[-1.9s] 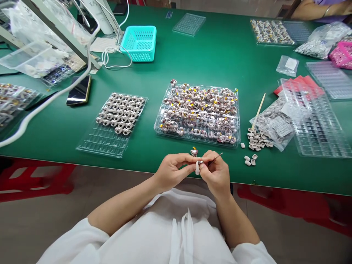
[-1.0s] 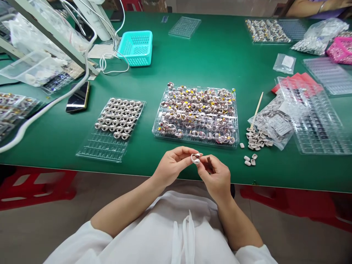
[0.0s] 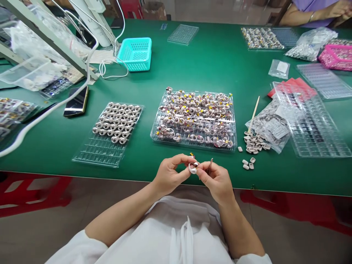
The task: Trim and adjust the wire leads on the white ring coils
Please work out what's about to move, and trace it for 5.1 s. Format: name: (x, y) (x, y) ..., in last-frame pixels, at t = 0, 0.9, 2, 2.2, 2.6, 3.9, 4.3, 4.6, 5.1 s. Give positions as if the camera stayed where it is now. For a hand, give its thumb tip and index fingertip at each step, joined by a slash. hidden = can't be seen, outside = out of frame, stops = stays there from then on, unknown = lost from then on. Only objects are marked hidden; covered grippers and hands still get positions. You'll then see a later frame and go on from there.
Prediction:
white ring coil: (193, 168) (196, 170) (198, 175) (198, 172) (197, 168) (199, 166) (197, 165) (198, 164) (196, 168)
metal tweezers: (210, 166) (213, 166) (216, 168) (216, 172) (204, 194) (267, 165) (255, 160) (242, 181) (212, 175)
small white cap: (252, 160) (252, 160) (252, 160) (252, 160) (252, 160) (252, 160) (238, 166) (226, 171) (202, 167)
left hand: (194, 167)/(196, 164) (194, 169)/(199, 164) (200, 175)/(201, 170) (201, 173)/(201, 169) (200, 169)/(200, 167) (199, 167)/(199, 169) (198, 166)/(198, 167) (201, 164)/(200, 164) (198, 167)/(197, 165)
right hand: (197, 169)/(196, 174) (200, 167)/(199, 172) (200, 172)/(201, 172) (202, 173)/(203, 171) (202, 176)/(201, 169) (263, 164)/(259, 160) (254, 160)/(251, 156) (229, 172)/(228, 171) (206, 170)/(205, 167)

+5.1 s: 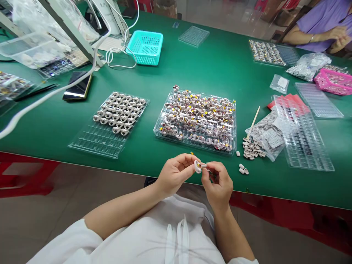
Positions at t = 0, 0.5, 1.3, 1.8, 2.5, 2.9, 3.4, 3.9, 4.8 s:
white ring coil: (198, 166) (193, 159) (196, 168) (196, 168) (198, 168) (199, 168) (196, 173) (196, 183) (202, 181)
metal tweezers: (212, 175) (201, 187) (221, 176) (220, 174) (219, 169) (219, 171) (211, 176) (209, 183) (221, 191)
left hand: (201, 166)/(199, 164) (195, 159)/(195, 159) (195, 166)/(198, 164) (194, 167)/(198, 163) (193, 167)/(201, 162) (195, 169)/(202, 161) (193, 172)/(202, 168) (200, 179)/(197, 167) (200, 187)/(208, 170)
right hand: (206, 170)/(206, 166) (201, 173)/(200, 167) (201, 171)/(200, 166) (200, 169)/(199, 164) (200, 167)/(198, 162) (201, 168)/(198, 161) (197, 172)/(195, 166) (195, 183)/(191, 173) (196, 180)/(192, 176)

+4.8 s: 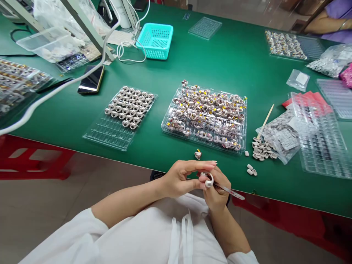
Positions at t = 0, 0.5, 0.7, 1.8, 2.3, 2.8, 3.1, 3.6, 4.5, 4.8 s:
white ring coil: (209, 180) (193, 167) (180, 158) (132, 125) stops
white ring coil with yellow tab: (198, 154) (198, 154) (198, 154) hidden (205, 158) (206, 165) (206, 167) (205, 168) (202, 172) (204, 169)
metal tweezers: (228, 191) (194, 178) (179, 173) (197, 154) (216, 155) (219, 162) (220, 163) (221, 163) (214, 168) (218, 167)
left hand: (206, 185)/(215, 169) (197, 177)/(196, 165) (173, 159)/(176, 158) (149, 139)/(153, 134) (201, 163)/(205, 151) (203, 168)/(205, 161) (204, 175)/(208, 162) (203, 172)/(207, 168) (200, 167)/(202, 167) (202, 164)/(202, 165)
right hand: (202, 177)/(198, 173) (196, 168)/(190, 158) (186, 164)/(181, 152) (197, 157)/(197, 151) (209, 158)/(206, 154) (210, 164)/(207, 161) (210, 167)/(209, 165) (209, 166)/(208, 166) (206, 171)/(206, 178) (208, 169)/(207, 174)

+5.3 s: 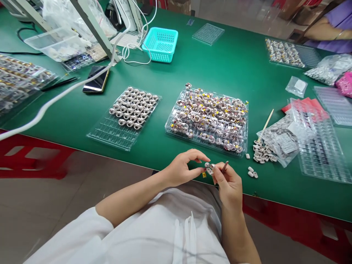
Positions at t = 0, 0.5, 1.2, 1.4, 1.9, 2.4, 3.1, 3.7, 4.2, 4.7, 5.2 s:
white ring coil with yellow tab: (209, 169) (209, 169) (208, 166) (207, 166) (207, 167) (207, 167) (207, 168) (203, 175) (202, 175) (208, 172) (213, 177)
metal tweezers: (224, 169) (228, 168) (221, 172) (219, 177) (220, 175) (219, 178) (217, 181) (218, 189) (222, 189) (224, 175) (228, 182)
left hand: (205, 170)/(209, 163) (207, 168)/(208, 165) (207, 166)/(210, 163) (207, 166)/(210, 162) (208, 169)/(210, 166) (207, 170)/(209, 167) (207, 171)/(208, 168) (204, 181)/(200, 171) (205, 181)/(199, 170) (206, 169)/(204, 169) (207, 177)/(206, 175)
right hand: (214, 169)/(212, 172) (213, 170)/(212, 164) (212, 169)/(209, 163) (210, 171)/(208, 166) (208, 172)/(208, 168) (208, 173)/(208, 168) (208, 173)/(207, 169) (205, 180)/(203, 180) (204, 178)/(201, 177) (212, 173)/(208, 171) (218, 176)/(213, 171)

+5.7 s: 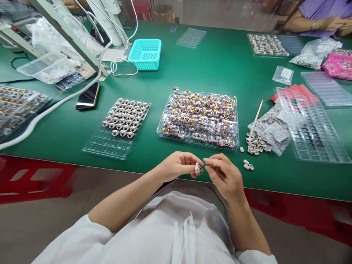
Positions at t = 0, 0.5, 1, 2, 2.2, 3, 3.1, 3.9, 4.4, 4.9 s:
metal tweezers: (216, 168) (207, 170) (215, 163) (211, 169) (213, 171) (210, 172) (210, 172) (210, 159) (209, 159) (207, 162)
right hand: (208, 169)/(204, 164) (205, 170)/(200, 167) (203, 170)/(203, 168) (206, 169)/(204, 167) (206, 171)/(203, 167) (205, 172)/(201, 172) (205, 172)/(202, 174) (204, 164)/(203, 165) (202, 165)/(201, 166) (202, 166)/(201, 171)

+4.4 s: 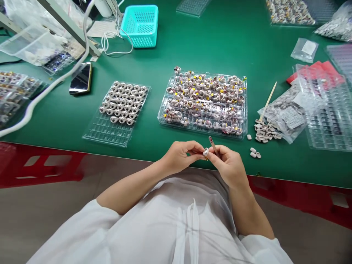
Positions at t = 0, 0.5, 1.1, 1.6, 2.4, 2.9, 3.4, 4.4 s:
white ring coil with yellow tab: (206, 153) (206, 152) (204, 152) (204, 154) (200, 153) (199, 147) stops
metal tweezers: (214, 147) (212, 150) (216, 163) (202, 170) (242, 158) (237, 165) (233, 164) (214, 158)
left hand: (205, 157)/(205, 154) (205, 158)/(203, 154) (205, 158)/(202, 151) (205, 155)/(206, 152) (205, 152)/(203, 150) (203, 146)/(201, 144) (204, 147)/(202, 145) (202, 149)/(202, 146)
right hand: (207, 153)/(206, 154) (207, 154)/(205, 159) (207, 160)/(203, 159) (208, 164)/(202, 159) (233, 157)/(224, 150) (226, 162)/(225, 157) (220, 161)/(220, 155) (216, 163)/(215, 159)

